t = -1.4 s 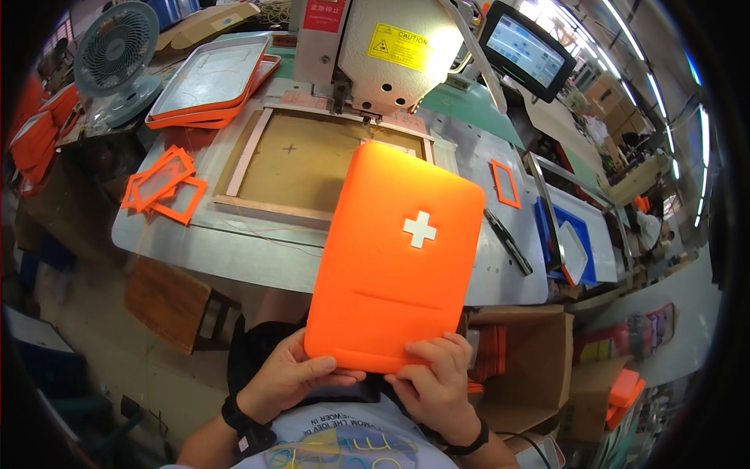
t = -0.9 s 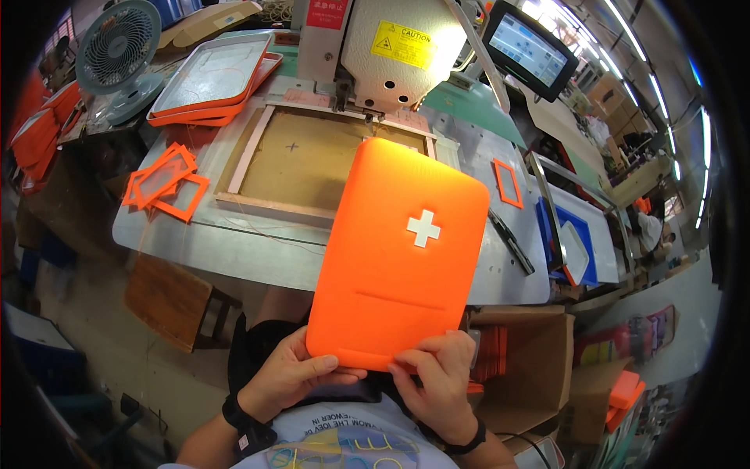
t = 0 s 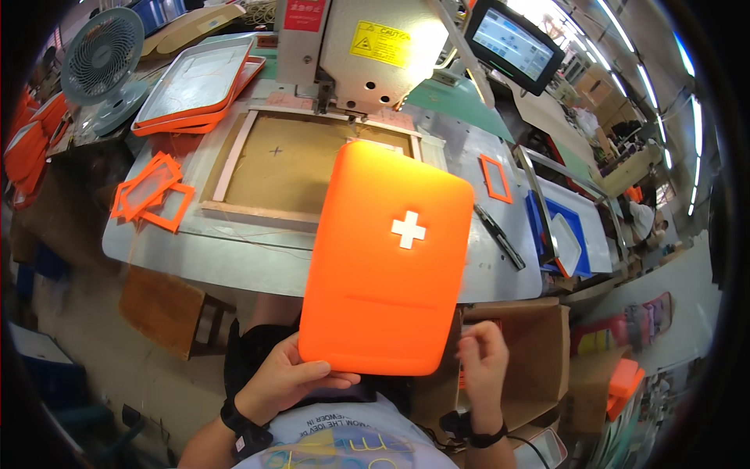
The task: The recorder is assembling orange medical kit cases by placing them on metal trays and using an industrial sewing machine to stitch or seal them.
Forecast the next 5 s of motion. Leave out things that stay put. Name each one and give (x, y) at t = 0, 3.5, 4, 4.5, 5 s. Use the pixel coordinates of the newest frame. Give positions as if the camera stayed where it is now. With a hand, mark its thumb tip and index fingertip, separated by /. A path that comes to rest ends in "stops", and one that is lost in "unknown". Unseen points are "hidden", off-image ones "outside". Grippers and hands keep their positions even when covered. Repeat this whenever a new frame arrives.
orange first-aid case shell with silver lining: (388, 258) (574, 238) stops
orange first-aid case shell with silver lining: (196, 82) (202, 83) (206, 84) (203, 48) (142, 31)
left hand: (328, 363)/(338, 335) (163, 137)/(166, 126) (177, 121)/(173, 115) (167, 56)/(165, 56) (72, 65)/(75, 69)
right hand: (462, 339)/(461, 341) (481, 313)/(466, 301) (454, 322)/(438, 310) (453, 336)/(436, 321) (317, 256)/(292, 207)

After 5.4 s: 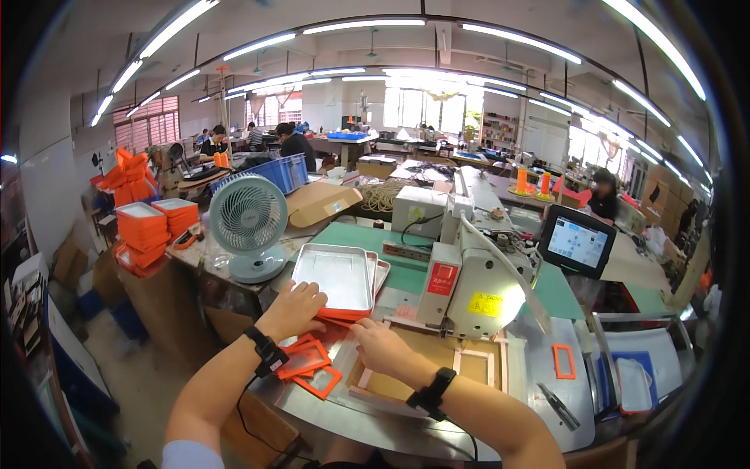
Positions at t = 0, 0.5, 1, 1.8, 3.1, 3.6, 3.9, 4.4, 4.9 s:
orange first-aid case shell with silver lining: (333, 279) (318, 254) (268, 207) (339, 293) (349, 299) (349, 299) (349, 299) (349, 299) (344, 290)
orange first-aid case shell with silver lining: (333, 287) (328, 261) (281, 215) (338, 302) (347, 302) stops
orange first-aid case shell with silver lining: (348, 291) (344, 287) (349, 233) (524, 288) (553, 458) hidden (653, 366) (627, 378) (627, 381)
left hand: (320, 319)/(319, 304) (301, 288)/(296, 278) (260, 262)/(247, 250) (316, 321)/(316, 311) outside/(533, 436) (471, 460)/(483, 426) (466, 459)/(479, 431) (480, 448)/(487, 424) (316, 329)/(317, 318)
right hand: (360, 348)/(352, 329) (350, 332)/(347, 320) (366, 262)/(366, 263) (598, 395)/(576, 368) unknown

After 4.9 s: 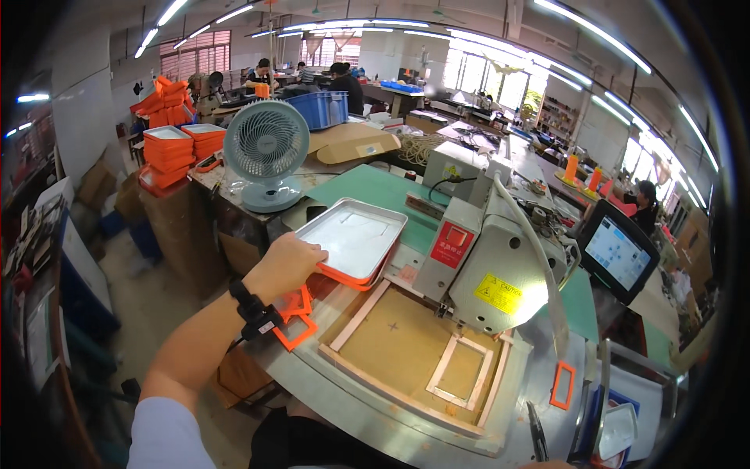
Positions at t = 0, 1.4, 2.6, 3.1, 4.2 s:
orange first-aid case shell with silver lining: (353, 237) outside (469, 437) (458, 441) (470, 427)
left hand: (313, 273)/(317, 262) (372, 467)/(376, 447) (384, 464)/(399, 466) outside/(406, 468) outside
right hand: outside outside outside/(389, 467) (435, 448)/(450, 428) (442, 465)/(444, 443)

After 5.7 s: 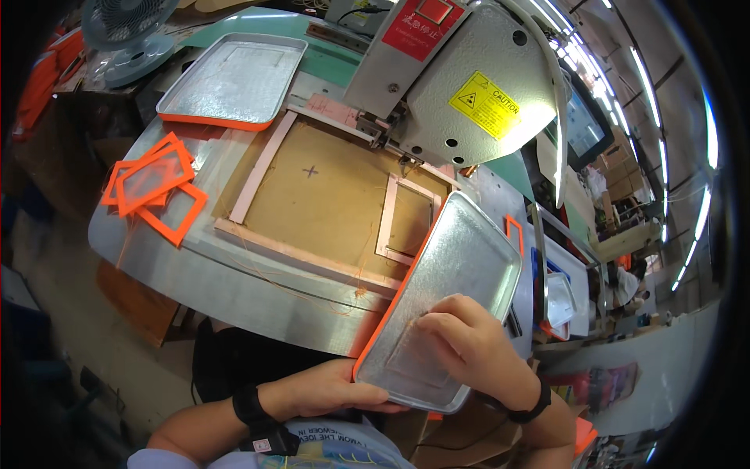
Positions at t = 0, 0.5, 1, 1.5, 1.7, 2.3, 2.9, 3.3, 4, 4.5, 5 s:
right hand: (432, 341)/(426, 328) (418, 322)/(421, 316) (434, 343)/(422, 328) (433, 350)/(417, 326) (435, 350)/(420, 322) (421, 334)/(425, 321) (426, 321)/(426, 306) (429, 322)/(430, 312) (423, 318)/(427, 313) (430, 353)/(414, 332) (429, 368)/(410, 348)

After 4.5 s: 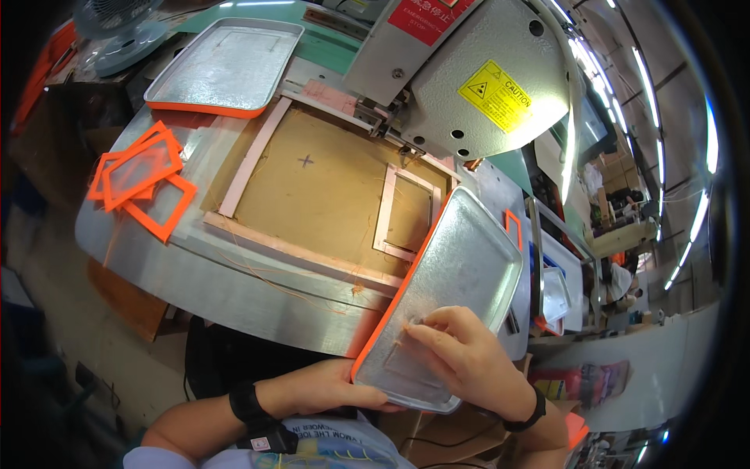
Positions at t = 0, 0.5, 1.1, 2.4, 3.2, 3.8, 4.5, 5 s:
right hand: (428, 352)/(412, 330) (427, 366)/(408, 347) (416, 377)/(406, 356) (418, 386)/(398, 358) (399, 361)/(405, 350) (502, 419)/(517, 410) (454, 413)/(459, 403) (447, 374)/(457, 370)

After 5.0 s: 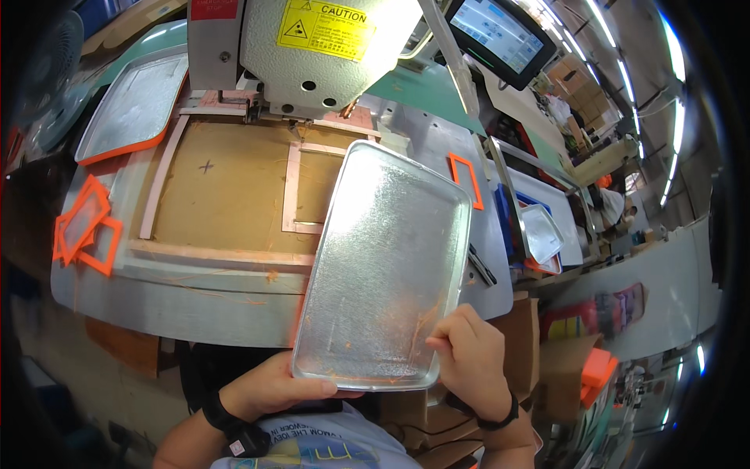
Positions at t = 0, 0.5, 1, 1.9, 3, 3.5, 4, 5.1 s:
left hand: (335, 386)/(357, 362) (337, 386)/(357, 366) (340, 388)/(359, 366) (346, 389)/(365, 370) (349, 389)/(369, 364) (351, 388)/(371, 363) (351, 387)/(371, 363) (345, 390)/(362, 370)
right hand: (417, 348)/(427, 342) (406, 357)/(417, 356) (384, 366)/(392, 362) (388, 356)/(394, 351) (381, 366)/(357, 342) (379, 365)/(354, 351) (384, 371)/(359, 358) (405, 367)/(392, 347)

